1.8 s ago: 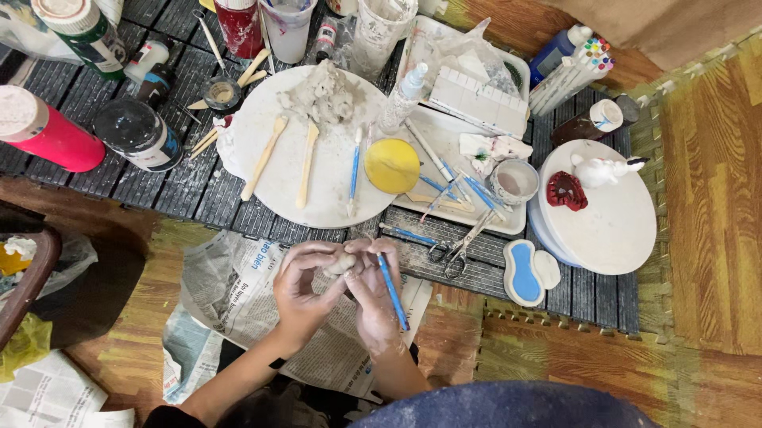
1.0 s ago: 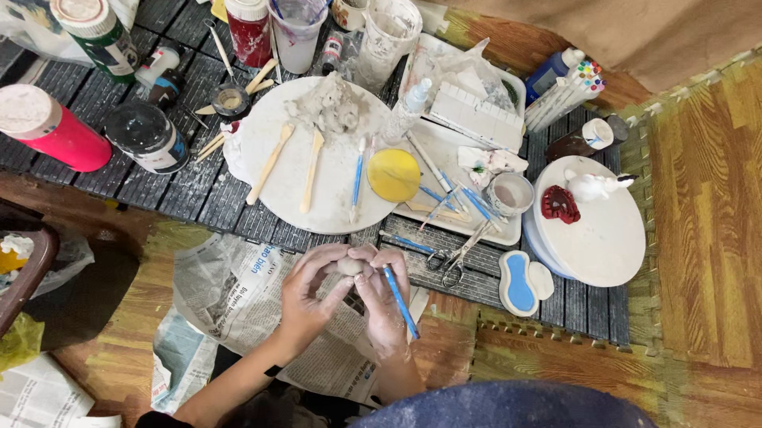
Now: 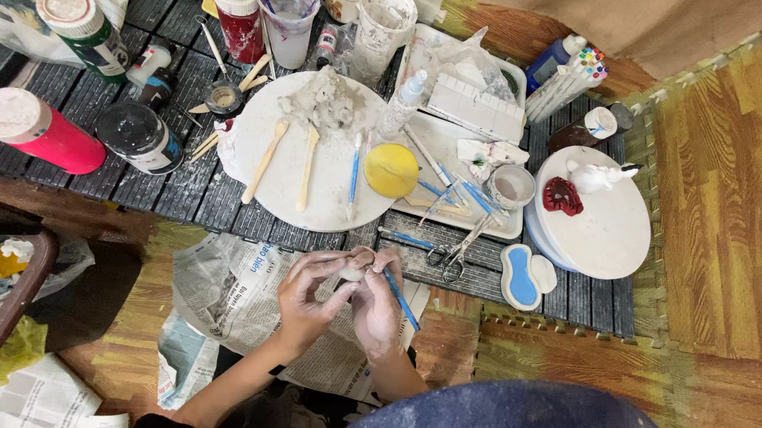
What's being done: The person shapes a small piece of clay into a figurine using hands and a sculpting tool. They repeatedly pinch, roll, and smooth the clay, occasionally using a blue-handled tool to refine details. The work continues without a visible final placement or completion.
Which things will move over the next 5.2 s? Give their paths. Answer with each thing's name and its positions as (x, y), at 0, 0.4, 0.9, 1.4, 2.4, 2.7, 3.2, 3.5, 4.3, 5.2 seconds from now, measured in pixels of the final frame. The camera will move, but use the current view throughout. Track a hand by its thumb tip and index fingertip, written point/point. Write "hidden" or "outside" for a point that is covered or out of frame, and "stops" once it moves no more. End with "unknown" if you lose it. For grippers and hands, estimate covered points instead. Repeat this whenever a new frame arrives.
small gray clay figurine: (352, 271) (354, 273) (350, 270) (344, 267) (295, 238) (294, 240) (329, 254) (338, 258) (346, 255) (342, 261)
blue-handled sculpting tool: (401, 297) (406, 296) (402, 298) (410, 296) (350, 135) (330, 166) stops
left hand: (356, 286)/(343, 263) (357, 288)/(344, 267) (350, 288)/(344, 259) (334, 278)/(339, 252) (289, 249)/(287, 226) (287, 251)/(286, 227) (320, 273)/(317, 253) (319, 274)/(314, 264) (328, 272)/(324, 259) (325, 272)/(320, 259)
right hand: (370, 273)/(377, 271) (369, 271)/(379, 269) (361, 280)/(376, 265) (379, 261)/(390, 255) (350, 118)/(361, 110) (358, 150)/(356, 119) (332, 265)/(336, 236) (334, 273)/(343, 242) (341, 269)/(349, 241) (335, 277)/(351, 253)

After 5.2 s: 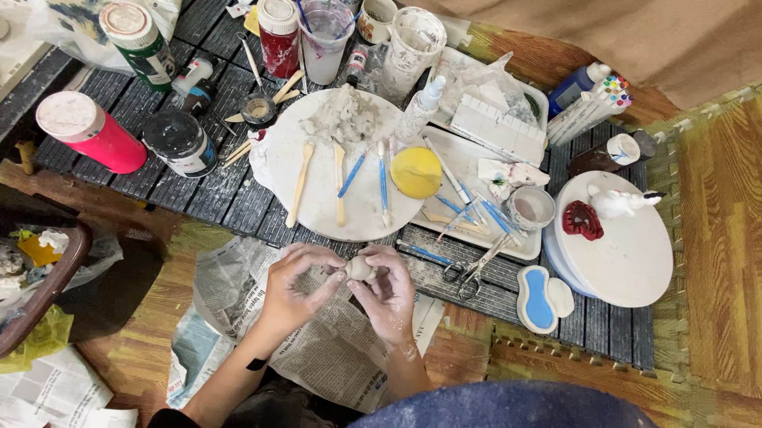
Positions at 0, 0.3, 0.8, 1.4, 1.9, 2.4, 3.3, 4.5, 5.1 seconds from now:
small gray clay figurine: (358, 269) (357, 269) (355, 269) (355, 274) (354, 279) (353, 281) (353, 288) (377, 270) (374, 275)
left hand: (341, 277)/(338, 265) (340, 279)/(338, 262) (337, 271)/(335, 259) (341, 276)/(338, 262) (335, 284)/(335, 264) (336, 282)/(333, 259) (333, 291)/(333, 263) (345, 275)/(345, 260) (359, 282)/(357, 265)
right hand: (351, 284)/(368, 261) (360, 282)/(371, 261) (353, 287)/(368, 267) (355, 289)/(368, 271) (354, 297)/(369, 279) (347, 299)/(363, 288) (349, 304)/(366, 286) (377, 284)/(406, 248) (383, 275)/(388, 244)

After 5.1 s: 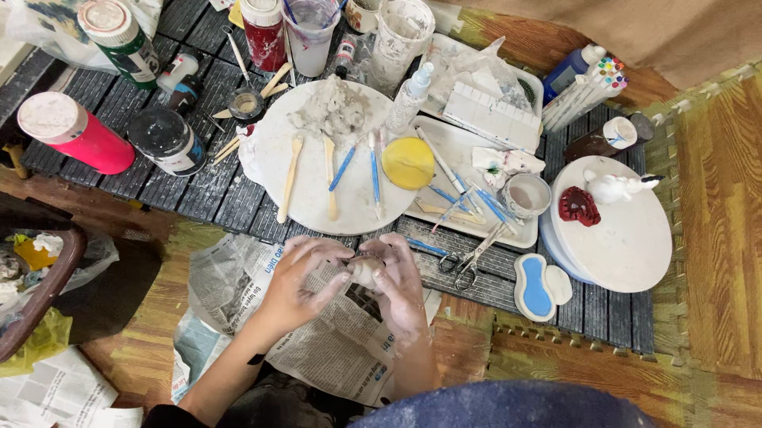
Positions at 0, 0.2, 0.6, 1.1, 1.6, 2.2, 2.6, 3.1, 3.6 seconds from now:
small gray clay figurine: (366, 271) (366, 271) (363, 273) (364, 288) stops
left hand: (350, 279)/(348, 261) (348, 281)/(346, 264) (345, 289)/(342, 260) (347, 302)/(342, 282) (344, 305)/(340, 283) (344, 310)/(345, 291) (345, 306)/(347, 287) stops
right hand: (375, 271)/(380, 238) (373, 275)/(381, 237) (367, 286)/(384, 246) (363, 307)/(384, 256) (363, 306)/(380, 253) (366, 301)/(374, 253) (365, 299)/(370, 253) (371, 283)/(367, 251) (376, 277)/(363, 256)

